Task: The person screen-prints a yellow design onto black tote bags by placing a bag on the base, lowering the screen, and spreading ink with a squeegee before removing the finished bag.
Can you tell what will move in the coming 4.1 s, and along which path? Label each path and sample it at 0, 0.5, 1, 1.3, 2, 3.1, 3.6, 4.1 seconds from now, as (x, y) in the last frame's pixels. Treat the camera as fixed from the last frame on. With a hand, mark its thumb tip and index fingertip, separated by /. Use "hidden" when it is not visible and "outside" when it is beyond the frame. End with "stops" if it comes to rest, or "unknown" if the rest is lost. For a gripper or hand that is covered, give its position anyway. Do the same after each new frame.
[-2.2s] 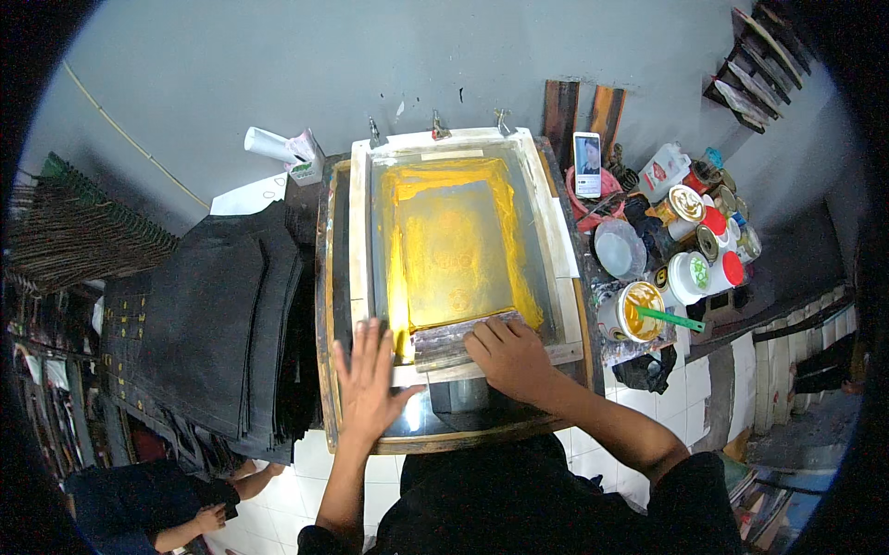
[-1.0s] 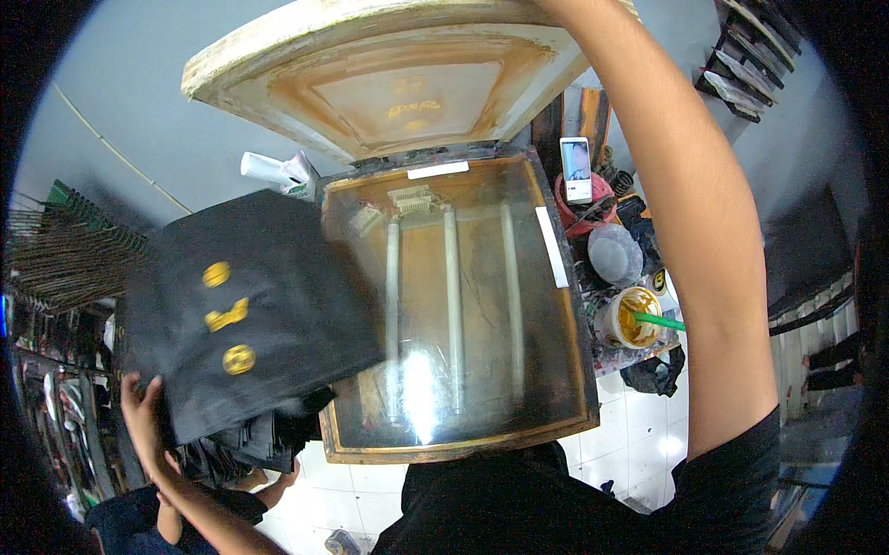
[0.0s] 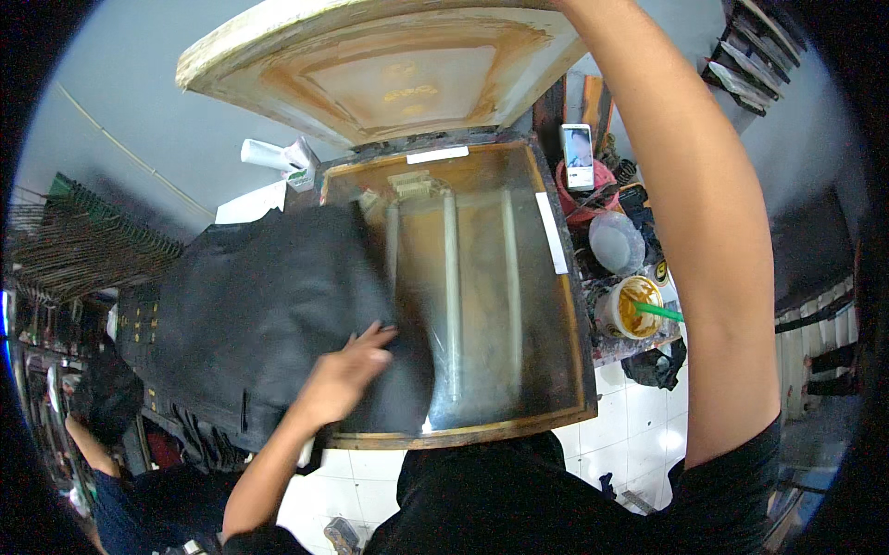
white wooden printing screen: (397, 72) (393, 68) (402, 58) (398, 54) (393, 52) (382, 58) stops
black tote bag: (313, 322) (432, 275) (446, 264) (444, 279) (440, 287) (446, 291) (435, 282) (441, 274)
left hand: (379, 356)/(380, 334) (514, 235)/(487, 192) (435, 188)/(420, 166) (412, 206)/(418, 193) (374, 205)/(382, 190) (349, 213)/(349, 203) (398, 219)/(368, 197) (512, 216)/(466, 175)

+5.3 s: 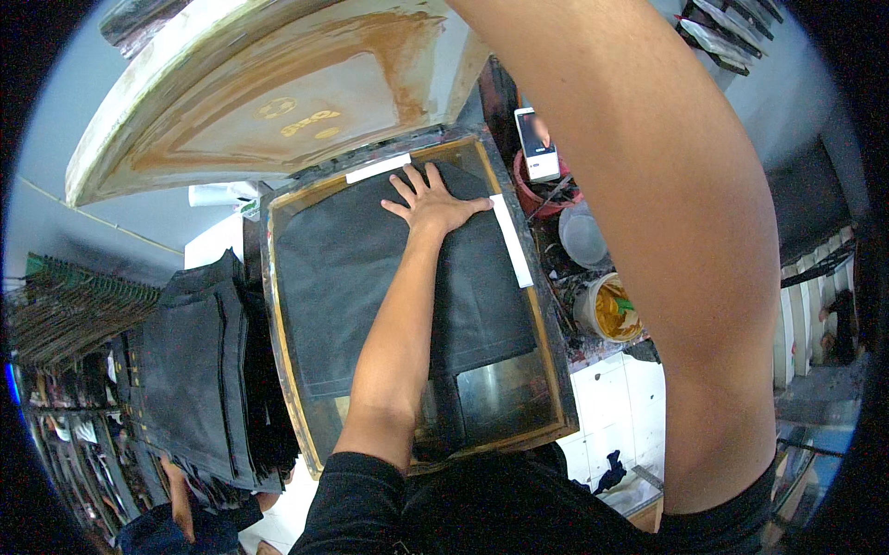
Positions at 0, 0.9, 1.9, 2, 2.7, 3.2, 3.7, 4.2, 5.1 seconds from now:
white wooden printing screen: (281, 94) (288, 126) (396, 282) (396, 281) (386, 288) (386, 288) (363, 300) (310, 147) (314, 88)
ink-stained squeegee: (143, 22) (174, 44) (383, 315) (379, 292) (374, 213) (383, 364) (376, 392) (198, 81) hidden
black tote bag: (406, 280) (409, 276) (420, 428) (420, 428) (420, 428) (420, 428) (420, 428) (403, 273) (157, 425)
left hand: (490, 207)/(424, 167) (451, 179)/(403, 151) (383, 421)/(387, 426) (383, 421)/(388, 426) (348, 342)/(348, 323) (374, 381)/(366, 358) (353, 422)/(266, 401) (329, 361)/(290, 357) (153, 427)/(138, 419)
right hand: outside (237, 30)/(259, 37) (402, 314)/(393, 302) (398, 293)/(389, 279) (382, 223)/(383, 201) (416, 359)/(415, 346) (423, 392)/(401, 378) (244, 40)/(258, 28) outside

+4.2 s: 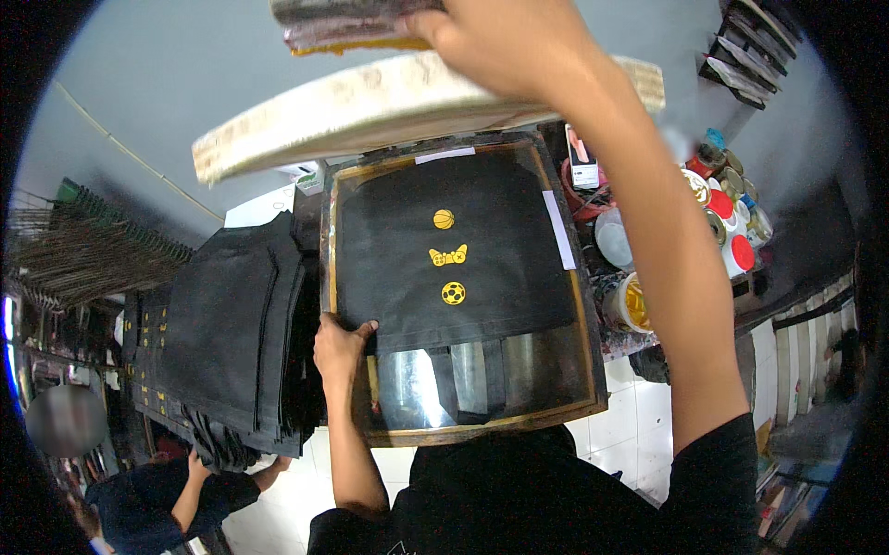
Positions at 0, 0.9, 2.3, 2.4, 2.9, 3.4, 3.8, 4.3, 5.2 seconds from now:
white wooden printing screen: (417, 111) (415, 70) (390, 73) (389, 72) (390, 72) (384, 71) (381, 70) stops
ink-stained squeegee: (375, 22) hidden outside outside outside outside stops
black tote bag: (450, 255) (176, 367) hidden hidden hidden hidden hidden hidden hidden
black tote bag: (215, 326) (215, 326) (450, 261) stops
left hand: (372, 327)/(331, 319) (171, 368)/(155, 357) (515, 208)/(468, 170) (502, 194)/(461, 165) (451, 181)/(439, 168) (434, 180)/(431, 166) (509, 212)/(481, 175) (532, 207)/(476, 166) (535, 203)/(476, 162)
right hand: (426, 7)/(432, 3) outside outside outside outside outside outside outside outside

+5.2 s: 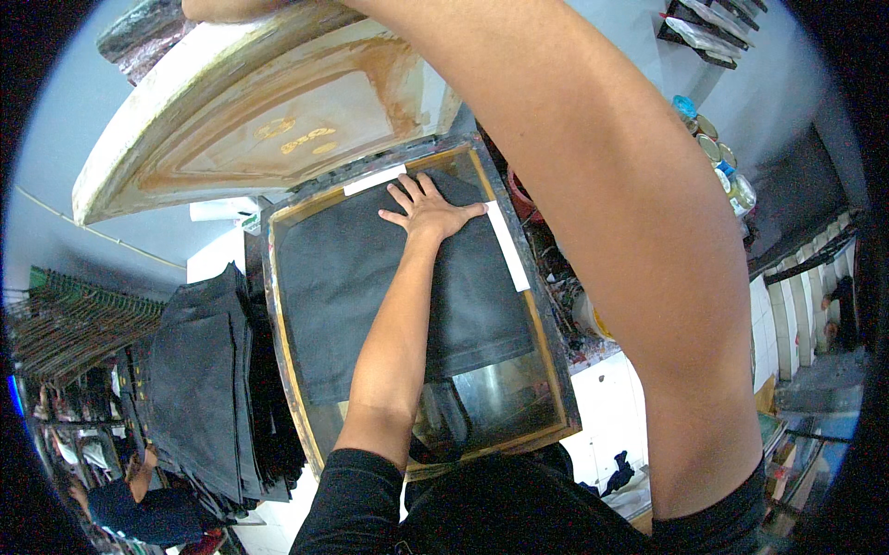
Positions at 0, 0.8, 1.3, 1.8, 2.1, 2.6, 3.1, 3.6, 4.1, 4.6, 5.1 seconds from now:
white wooden printing screen: (281, 114) (382, 276) (390, 285) stops
ink-stained squeegee: (150, 35) (333, 334) (480, 235) (437, 205) (388, 203) (349, 263) (398, 328) (379, 235) (360, 201) (358, 255) (398, 387)
black tote bag: (403, 284) (417, 437) stops
left hand: (485, 213)/(417, 176) (321, 419)/(340, 408) (375, 428)/(396, 422) (340, 438)/(351, 457) (338, 442)/(347, 460) (345, 440)/(352, 458) (343, 437)/(353, 453) (339, 436)/(354, 450) (313, 392)/(313, 393) (341, 274)/(332, 258) (383, 407)/(375, 385)
right hand: outside (367, 344)/(358, 304) (475, 228)/(501, 222) (430, 205)/(455, 198) (390, 203)/(405, 184) (353, 258)/(334, 241) (416, 320)/(396, 312) (400, 239)/(388, 221) (370, 206)/(368, 181) (376, 259)/(380, 236) (433, 381)/(429, 370)

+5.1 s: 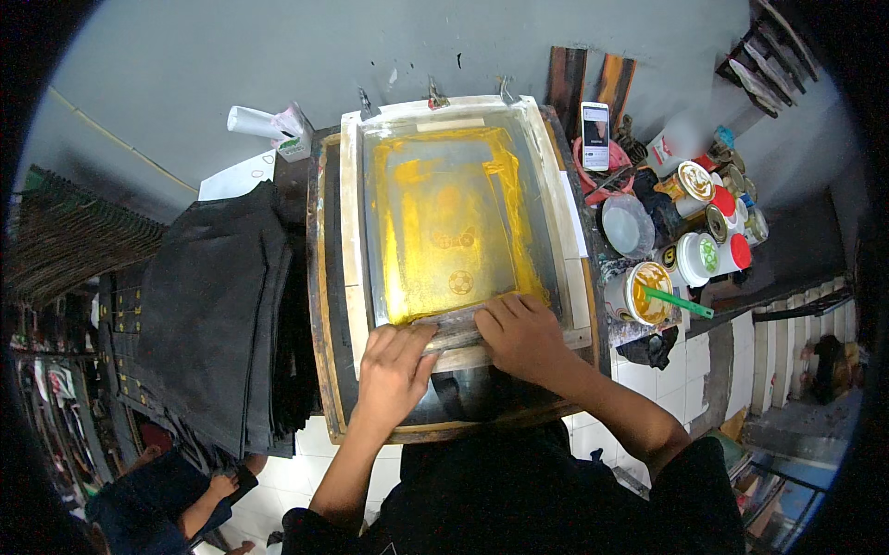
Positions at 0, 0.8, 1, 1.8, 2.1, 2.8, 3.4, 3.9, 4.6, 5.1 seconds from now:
white wooden printing screen: (453, 233) (445, 178) (431, 87) (423, 35) (426, 29) (411, 27) (412, 26) (410, 23) (408, 18) (401, 20)
ink-stained squeegee: (453, 333) (456, 88) outside hidden hidden outside outside outside outside outside
black tote bag: (465, 393) (459, 271) (452, 236) (146, 371) (148, 390) (148, 390) hidden hidden hidden hidden
black tote bag: (203, 316) (203, 316) (203, 316) (203, 316) (217, 322) (426, 251) (455, 274) (433, 256) (442, 262) (446, 257)
left hand: (433, 354)/(432, 328) (368, 299)/(312, 268) (371, 312)/(324, 297) (90, 413)/(70, 418) (236, 377)/(226, 372) (532, 342)/(503, 297) (411, 187)/(404, 166) (385, 156)/(391, 159) (447, 201)/(423, 167) (507, 195)/(474, 153)
right hand: (488, 332)/(487, 320) (547, 118)/(545, 72) outside outside outside outside outside outside stops

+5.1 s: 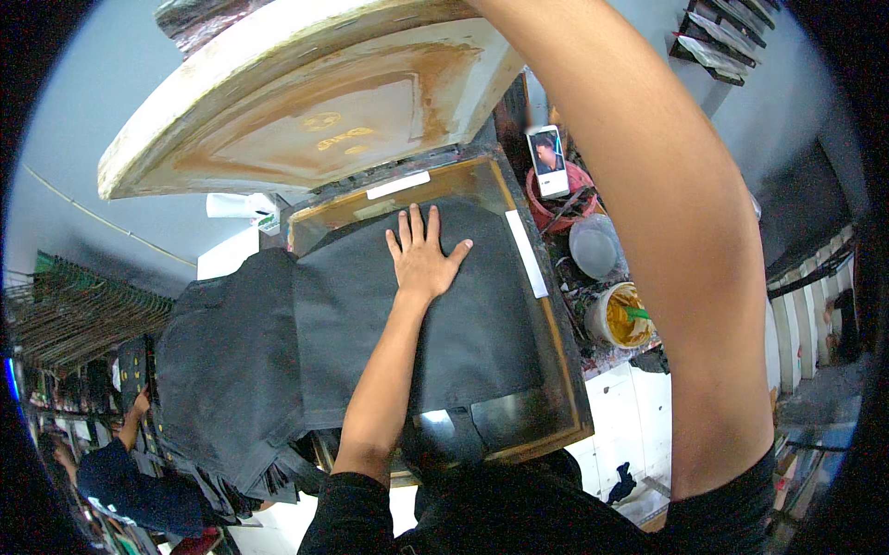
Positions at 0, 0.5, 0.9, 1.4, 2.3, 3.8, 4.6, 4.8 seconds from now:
white wooden printing screen: (320, 104) (321, 111) (320, 107) (316, 110) (316, 110) (416, 290) stops
ink-stained squeegee: (208, 19) (218, 11) (192, 24) (206, 18) (208, 15) (412, 389) (378, 207) (383, 224)
black tote bag: (420, 312) (424, 305) (424, 298) (424, 296) (423, 293) (452, 434) stops
left hand: (467, 244)/(430, 208) (498, 224)/(442, 191) (505, 226)/(435, 189) (509, 224)/(435, 189) (507, 220)/(432, 186) (399, 433)/(413, 426) (398, 438)/(424, 425) (388, 423)/(412, 413)
right hand: outside outside outside outside outside (443, 385)/(443, 370) (395, 208)/(390, 183) (398, 232)/(402, 209)

